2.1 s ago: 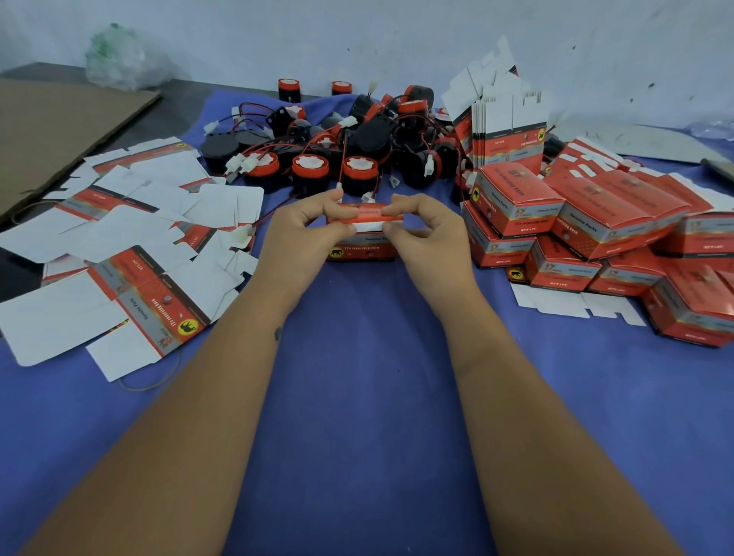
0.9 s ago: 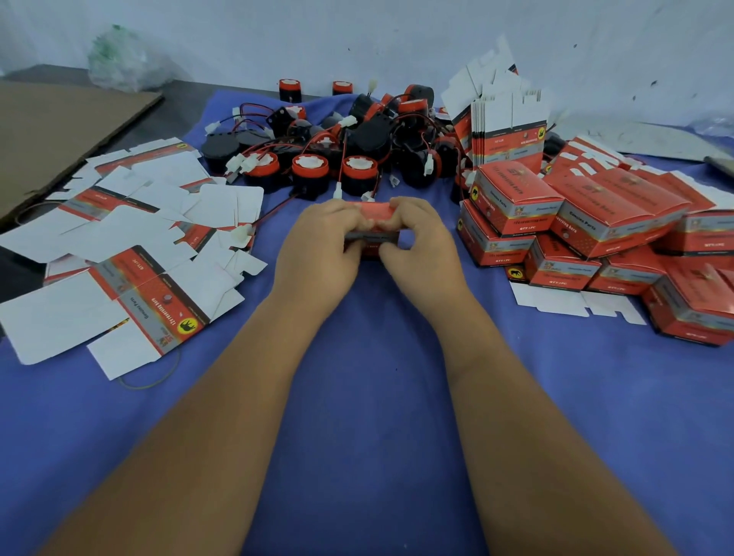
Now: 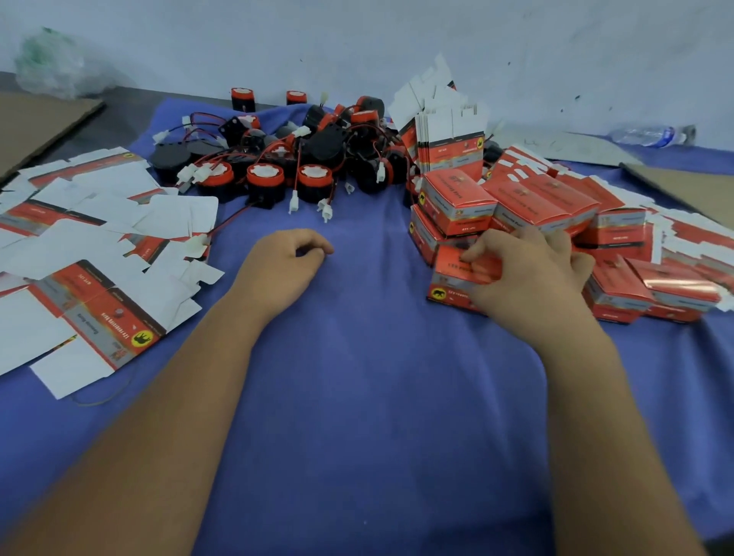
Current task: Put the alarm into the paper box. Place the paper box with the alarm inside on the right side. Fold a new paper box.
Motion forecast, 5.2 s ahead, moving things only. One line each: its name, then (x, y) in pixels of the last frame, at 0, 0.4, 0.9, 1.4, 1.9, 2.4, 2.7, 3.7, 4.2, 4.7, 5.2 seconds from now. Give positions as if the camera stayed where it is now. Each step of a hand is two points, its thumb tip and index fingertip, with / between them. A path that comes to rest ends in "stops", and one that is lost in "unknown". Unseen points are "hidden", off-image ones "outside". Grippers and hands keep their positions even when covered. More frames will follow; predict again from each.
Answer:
red paper box: (89, 313) (89, 313) (215, 245) (271, 233) (290, 240) (292, 242) (285, 214) (278, 194) (311, 216) (298, 225) (303, 228)
left hand: (318, 247)/(336, 249) (276, 224)/(304, 222) (177, 202)/(201, 186) (267, 242)/(259, 239) (311, 271)/(289, 223) (333, 275)/(307, 216) (313, 233)/(282, 185) (282, 193)/(251, 145) (321, 238)/(300, 172) (296, 195)/(293, 177) (291, 191)/(299, 182)
right hand: (460, 278)/(462, 259) (323, 252)/(323, 237) (220, 268)/(219, 253) (316, 250)/(312, 236) (328, 238)/(320, 237) (334, 269)/(310, 235) (326, 231)/(323, 215) (317, 215)/(302, 211) (368, 194)/(348, 182) (322, 202)/(321, 188) (329, 212)/(320, 204)

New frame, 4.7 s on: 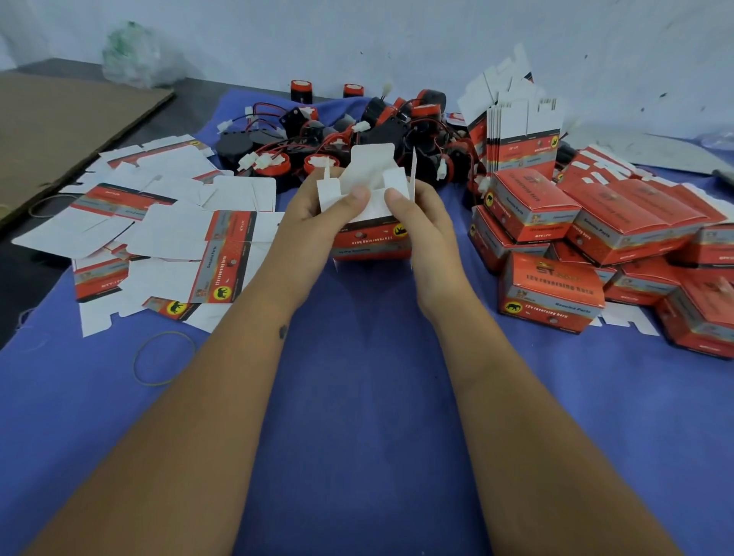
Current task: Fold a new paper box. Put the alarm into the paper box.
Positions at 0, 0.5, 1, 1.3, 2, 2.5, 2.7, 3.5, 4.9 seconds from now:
red paper box: (369, 220) (373, 223) (366, 224) (374, 224) (376, 230) (373, 227) (379, 226) (364, 202) (286, 164)
left hand: (362, 188)/(361, 169) (356, 184)/(365, 175) (328, 169)/(361, 166) (341, 192)/(353, 163) (356, 206)/(382, 183) (351, 213)/(366, 180) (359, 212)/(369, 176) (387, 196)/(359, 175) (272, 165)/(270, 172)
right hand: (387, 197)/(385, 182) (393, 208)/(382, 199) (390, 218)/(386, 196) (400, 187)/(374, 174) (389, 215)/(386, 202) (386, 216)/(387, 195) (423, 184)/(384, 185) (397, 200)/(407, 163) (392, 241)/(410, 202)

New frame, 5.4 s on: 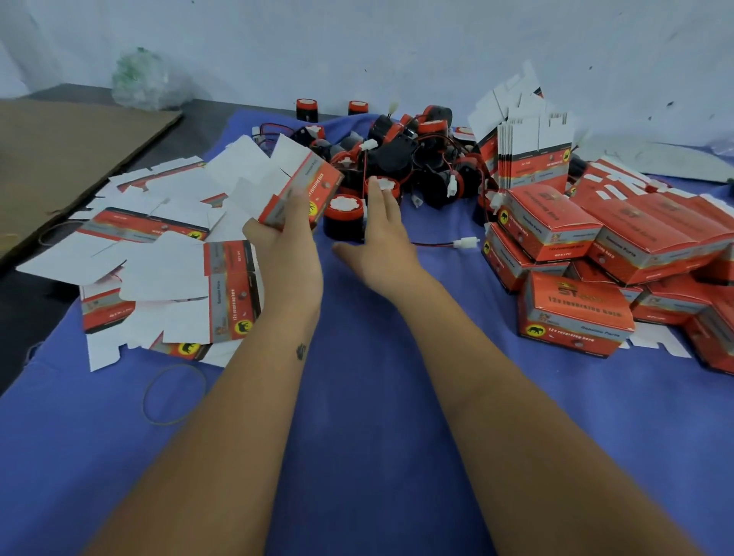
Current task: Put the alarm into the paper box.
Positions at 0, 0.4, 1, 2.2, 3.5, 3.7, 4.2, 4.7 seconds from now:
red paper box: (296, 187) (284, 190) (309, 199) (354, 229) (375, 253) stops
black and red wired alarm: (345, 218) (328, 239) (387, 218) (342, 235) (357, 247) stops
left hand: (297, 189)/(272, 205) (285, 190)/(258, 205) (329, 229)/(285, 191) (342, 226)/(343, 207) (361, 239)/(356, 206) (365, 241)/(360, 211) (363, 241)/(358, 209) (366, 240)/(353, 209)
right hand: (333, 242)/(374, 177) (311, 252)/(344, 237) (369, 239)/(392, 181) (363, 260)/(362, 249) (383, 181)/(370, 211) (376, 211)/(396, 191) (399, 184)/(372, 211) (387, 236)/(394, 233)

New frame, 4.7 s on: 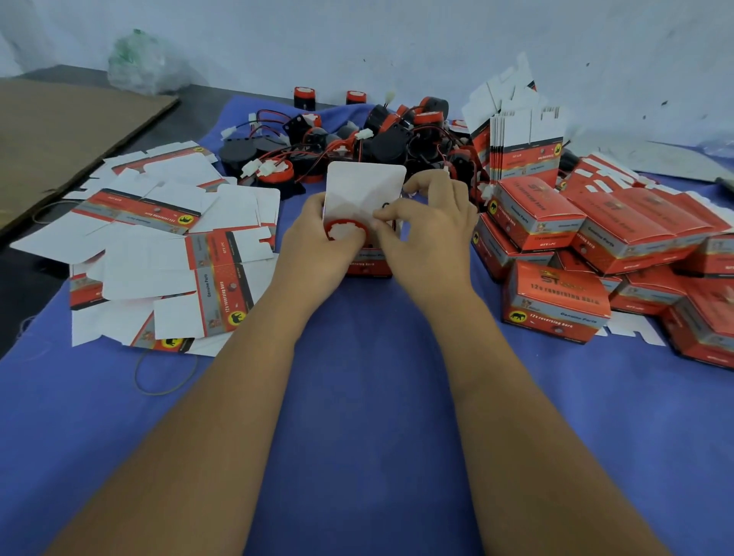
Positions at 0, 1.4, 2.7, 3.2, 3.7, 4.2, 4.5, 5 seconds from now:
left hand: (357, 225)/(345, 195) (347, 217)/(351, 199) (355, 243)/(359, 201) (353, 228)/(362, 201) (346, 225)/(360, 209) (348, 232)/(364, 217) (354, 238)/(360, 227) (358, 244)/(359, 230)
right hand: (378, 222)/(385, 219) (373, 226)/(407, 180) (362, 244)/(370, 208) (368, 229)/(368, 205) (383, 229)/(380, 220) (383, 239)/(388, 233) (395, 230)/(382, 220) (384, 226)/(377, 244)

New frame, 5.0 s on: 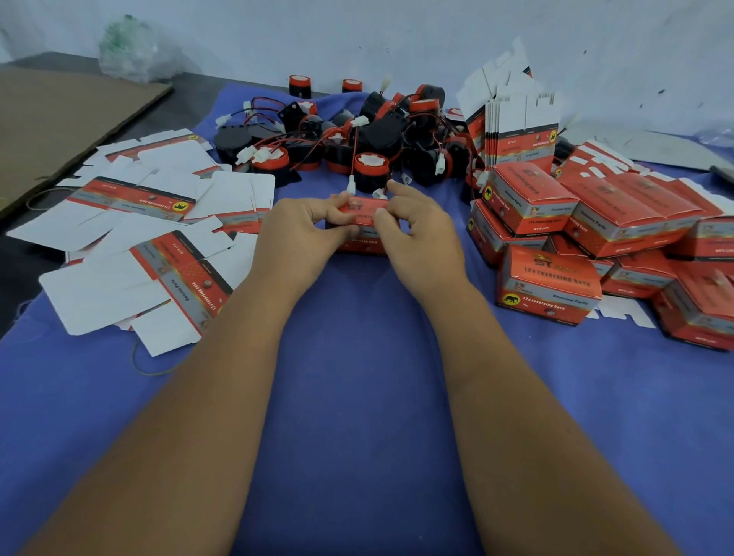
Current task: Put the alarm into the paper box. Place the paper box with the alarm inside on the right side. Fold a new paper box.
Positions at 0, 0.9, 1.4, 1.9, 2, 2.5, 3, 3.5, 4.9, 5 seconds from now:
red paper box: (364, 226) (477, 230) stops
red paper box: (178, 281) (178, 281) (224, 255) (343, 205) (345, 204) (353, 192) (375, 183) (368, 169) (382, 186) (381, 173)
left hand: (353, 229)/(354, 216) (316, 203)/(347, 197) (195, 168)/(234, 159) (377, 214)/(383, 212) (372, 209)/(380, 210) (381, 204)/(363, 176) (409, 224)/(354, 174) (378, 205)/(358, 152) (358, 211)/(353, 131) (362, 197)/(347, 125)
right hand: (379, 211)/(372, 230) (420, 225)/(417, 198) (229, 294)/(218, 249) (361, 248)/(365, 226) (362, 249)/(358, 230) (378, 203)/(385, 188) (403, 213)/(400, 191) (384, 212)/(412, 157) (408, 201)/(414, 194) (411, 187)/(415, 159)

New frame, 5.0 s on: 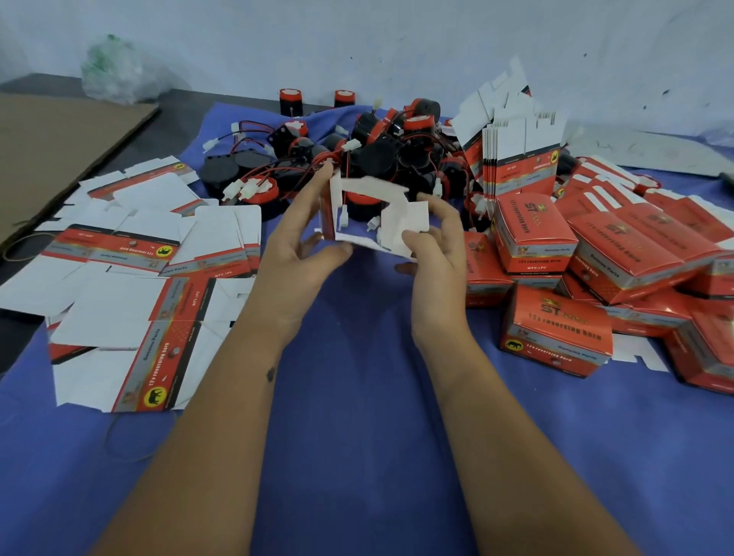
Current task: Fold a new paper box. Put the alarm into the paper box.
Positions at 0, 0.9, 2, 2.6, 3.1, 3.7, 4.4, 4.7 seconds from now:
red paper box: (372, 218) (354, 243) (360, 252) (352, 238) (328, 218) (294, 205) (263, 212) (279, 207)
black and red wired alarm: (364, 203) (364, 203) (364, 203) (364, 203) (364, 203) (361, 194) (342, 269) (383, 219)
left hand: (352, 245)/(333, 169) (324, 218)/(340, 188) (352, 234)/(353, 222) (338, 224)/(339, 197) (329, 214)/(317, 210) (303, 207)/(254, 207) (246, 205)/(254, 212) (267, 202)/(275, 214)
right hand: (404, 230)/(407, 200) (362, 238)/(368, 208) (373, 229)/(359, 214) (387, 215)/(368, 200) (363, 234)/(392, 174) (351, 216)/(361, 177) (337, 286)/(353, 249) (359, 247)/(404, 195)

